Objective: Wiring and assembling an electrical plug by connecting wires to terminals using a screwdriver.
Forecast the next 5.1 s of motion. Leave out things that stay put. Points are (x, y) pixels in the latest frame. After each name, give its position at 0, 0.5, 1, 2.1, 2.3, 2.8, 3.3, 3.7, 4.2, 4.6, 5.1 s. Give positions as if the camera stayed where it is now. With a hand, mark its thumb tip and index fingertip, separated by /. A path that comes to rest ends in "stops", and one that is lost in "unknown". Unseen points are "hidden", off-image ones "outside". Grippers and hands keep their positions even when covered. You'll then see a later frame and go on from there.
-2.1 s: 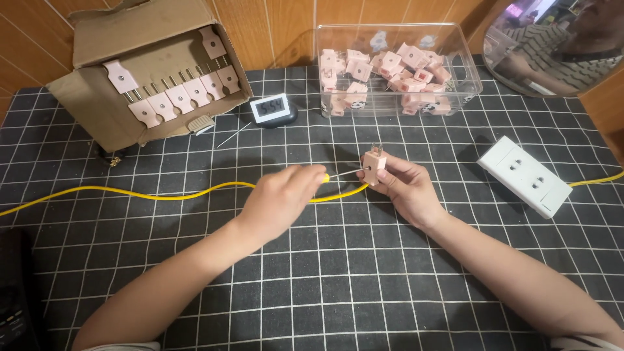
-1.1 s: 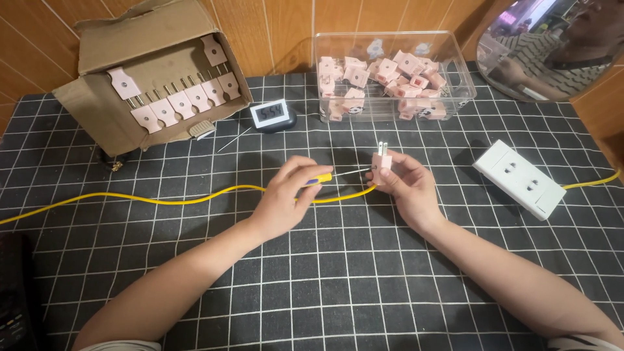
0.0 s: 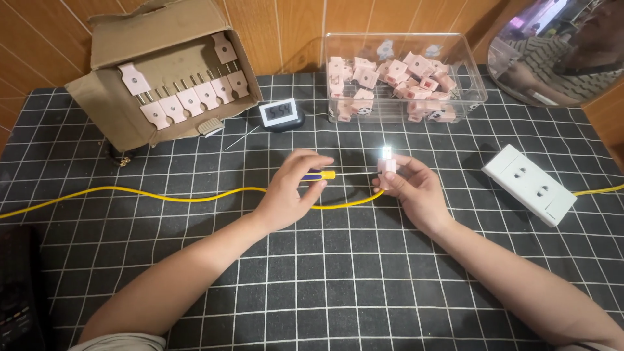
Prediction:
yellow-handled screwdriver: (328, 175) (328, 175) (326, 180) (326, 177) (328, 177) (327, 178) (333, 188) (340, 224) stops
pink plug base half: (391, 172) (390, 173) (389, 174) (390, 174) (392, 174) (395, 174) (401, 192) (401, 193) (422, 175) (429, 169) (439, 163)
pink plug cover half: (383, 172) (381, 173) (381, 174) (381, 174) (382, 174) (382, 173) (396, 173) (391, 175) (425, 151) (426, 149) (427, 146)
left hand: (327, 179)/(332, 160) (324, 175)/(328, 170) (323, 175)/(328, 172) (324, 179)/(330, 167) (323, 176)/(330, 167) (327, 179)/(328, 166) (332, 193)/(337, 180) (334, 223)/(341, 213) stops
right hand: (385, 173)/(385, 157) (383, 176)/(384, 158) (381, 177)/(383, 157) (380, 175)/(381, 156) (380, 175)/(382, 156) (381, 175)/(382, 156) (393, 167)/(385, 161) (397, 161)/(386, 156) (416, 151)/(412, 135) (416, 160)/(408, 142) (400, 162)/(390, 156)

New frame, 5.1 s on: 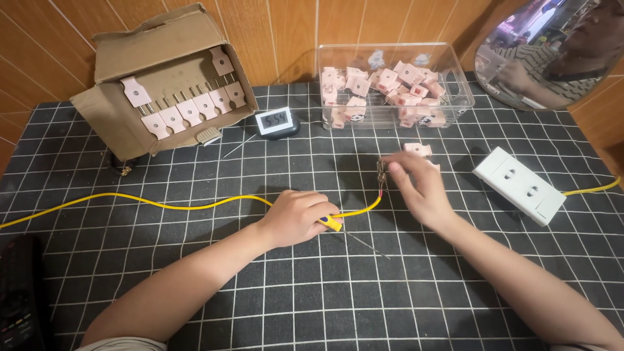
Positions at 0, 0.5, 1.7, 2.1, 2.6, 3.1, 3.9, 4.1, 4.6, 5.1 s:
yellow-handled screwdriver: (335, 225) (337, 214) (329, 183) (331, 185) (329, 185) (323, 189) (332, 221) (331, 222) (330, 197) (327, 186)
metal plug prong: (380, 171) (375, 169) (372, 170) (375, 171) (376, 171) (376, 170) (389, 172) (363, 160) stops
left hand: (328, 225)/(335, 214) (341, 223)/(344, 199) (321, 190)/(331, 184) (324, 193)/(335, 190) (325, 188)/(331, 181) (317, 180)/(322, 178) (329, 224)/(333, 213) (330, 225)/(333, 214) (333, 205)/(337, 187) (324, 191)/(332, 181)
right hand: (392, 165)/(382, 160) (383, 170)/(381, 161) (385, 173)/(380, 166) (383, 174)/(379, 167) (382, 176)/(380, 171) (382, 177)/(380, 170) (395, 161)/(391, 154) (390, 165)/(390, 146) (387, 171)/(377, 167) (386, 173)/(379, 170)

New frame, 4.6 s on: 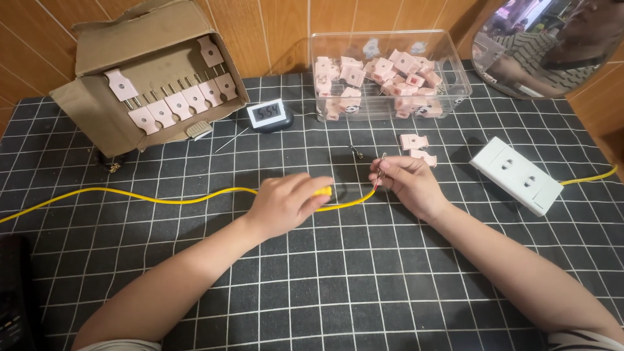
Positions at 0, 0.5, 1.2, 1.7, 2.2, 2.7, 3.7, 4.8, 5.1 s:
yellow-handled screwdriver: (325, 191) (322, 181) (321, 180) (319, 179) (324, 199) (300, 171) (312, 187) (303, 241) (310, 248)
yellow cable: (200, 199) (200, 199) (200, 199) (199, 198) (199, 199) (177, 183) (200, 159) stops
pink plug base half: (424, 158) (424, 158) (424, 158) (424, 158) (424, 158) (424, 158) (422, 159) (370, 202) (359, 219)
metal plug prong: (380, 166) (380, 167) (378, 170) (377, 169) (382, 165) (388, 164) (321, 179) (351, 217) (353, 217)
left hand: (328, 200)/(332, 181) (319, 186)/(326, 175) (318, 179)/(324, 173) (319, 178)/(322, 168) (330, 206)/(329, 189) (308, 179)/(310, 165) (309, 184)/(311, 179) (337, 214)/(342, 214) (338, 221)/(344, 218)
right hand: (383, 164)/(373, 160) (382, 166)/(375, 163) (376, 167)/(373, 164) (377, 167)/(373, 165) (382, 161)/(376, 162) (394, 156)/(386, 163) (416, 159)/(418, 146) (368, 213)/(357, 215) (352, 231)/(347, 236)

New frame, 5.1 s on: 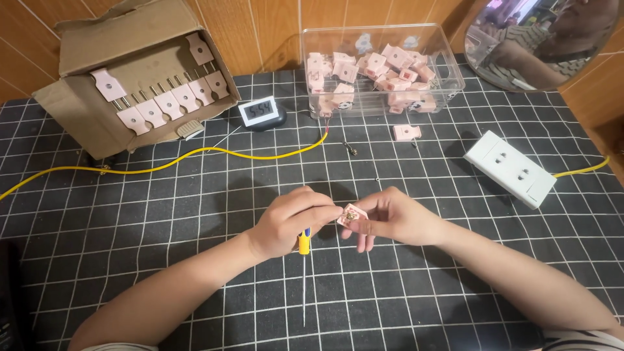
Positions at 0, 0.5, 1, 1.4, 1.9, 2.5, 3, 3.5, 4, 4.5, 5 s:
yellow-handled screwdriver: (304, 247) (309, 245) (311, 240) (323, 180) (325, 186) (326, 182) (326, 183) (326, 186) (327, 184) (319, 174) (313, 168)
pink plug base half: (353, 216) (352, 218) (355, 210) (377, 166) (379, 163) (377, 165) (376, 165) (376, 167) (376, 167) (376, 165) (380, 150)
metal plug prong: (347, 214) (348, 216) (346, 205) (371, 154) (372, 154) (370, 156) (368, 157) (367, 158) (367, 159) hidden hidden
left hand: (332, 219)/(338, 216) (331, 214)/(341, 211) (331, 209)/(341, 198) (321, 190)/(322, 169) (321, 194)/(330, 183) (320, 191)/(333, 182) (324, 191)/(328, 181) (327, 192)/(333, 183) (322, 191)/(330, 180) (316, 177)/(323, 168) (309, 167)/(314, 159)
right hand: (346, 229)/(342, 233) (344, 228)/(343, 237) (348, 215)/(353, 228) (370, 169)/(373, 181) (372, 167)/(371, 175) (373, 170)/(379, 182) (373, 170)/(379, 180) (369, 171)/(375, 182) (369, 173)/(374, 179) (371, 161)/(366, 172) (382, 139)/(365, 150)

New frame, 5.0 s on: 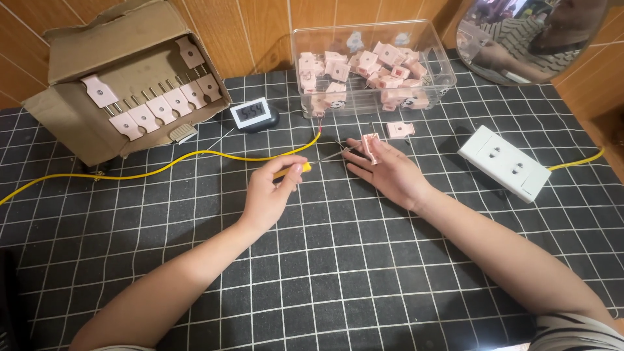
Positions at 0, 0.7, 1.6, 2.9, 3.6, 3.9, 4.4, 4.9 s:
yellow-handled screwdriver: (305, 168) (295, 210) (297, 234) (312, 179) stops
pink plug base half: (371, 147) (360, 174) (345, 205) (374, 157) (367, 163) (364, 165) (364, 163) (371, 159)
metal plug prong: (346, 148) (324, 180) (335, 201) (366, 145) (358, 153) (356, 156) (356, 155) (360, 151)
metal plug prong: hidden (355, 155) (335, 192) (374, 143) (363, 151) (360, 154) (360, 153) (365, 150)
left hand: (301, 166)/(306, 158) (319, 186)/(328, 170) (321, 210)/(330, 202) (312, 188)/(315, 174) (311, 188)/(313, 181) (311, 187)/(315, 183) (312, 188)/(319, 177) (311, 188)/(320, 175)
right hand: (373, 137)/(356, 148) (359, 162)/(346, 180) (339, 203)/(343, 220) (370, 155)/(363, 158) (360, 164)/(358, 166) (360, 168)/(358, 166) (362, 165)/(359, 167) (368, 164)/(371, 174)

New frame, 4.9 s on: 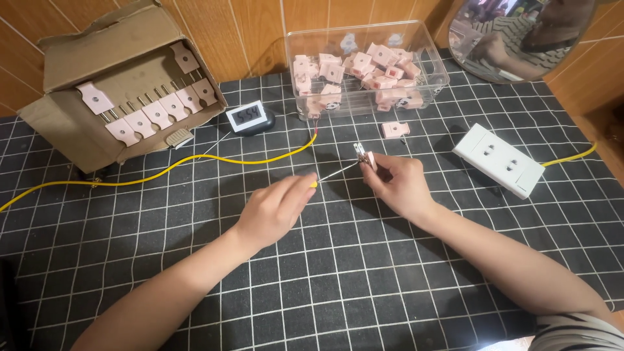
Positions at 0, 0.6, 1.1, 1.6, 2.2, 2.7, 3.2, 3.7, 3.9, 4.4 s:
pink plug base half: (369, 161) (408, 120) (403, 128) (394, 134) (352, 198) (349, 193) (353, 187) (344, 196) stops
pink plug cover half: (395, 130) (395, 130) (389, 136) (381, 147) (332, 203) (323, 196) (325, 190) (334, 198) stops
metal plug prong: (358, 152) hidden hidden hidden (339, 184) (340, 181) (345, 172) hidden hidden hidden
metal plug prong: (363, 151) hidden hidden hidden (346, 180) (347, 179) (354, 170) hidden hidden hidden
left hand: (310, 191)/(319, 178) (293, 187)/(314, 174) (293, 189)/(312, 179) (294, 189)/(312, 178) (327, 213)/(338, 205) (332, 209)/(328, 186) (332, 207)/(330, 183) (336, 214)/(337, 194) (336, 215)/(338, 197) (336, 214)/(342, 195)
right hand: (366, 166)/(369, 175) (403, 120)/(404, 128) (399, 123)/(396, 124) (389, 130)/(383, 134) (351, 191)/(337, 203) (343, 189)/(335, 199) (347, 182)/(336, 190) (344, 184)/(325, 197) (344, 184)/(328, 199) (346, 189)/(325, 187)

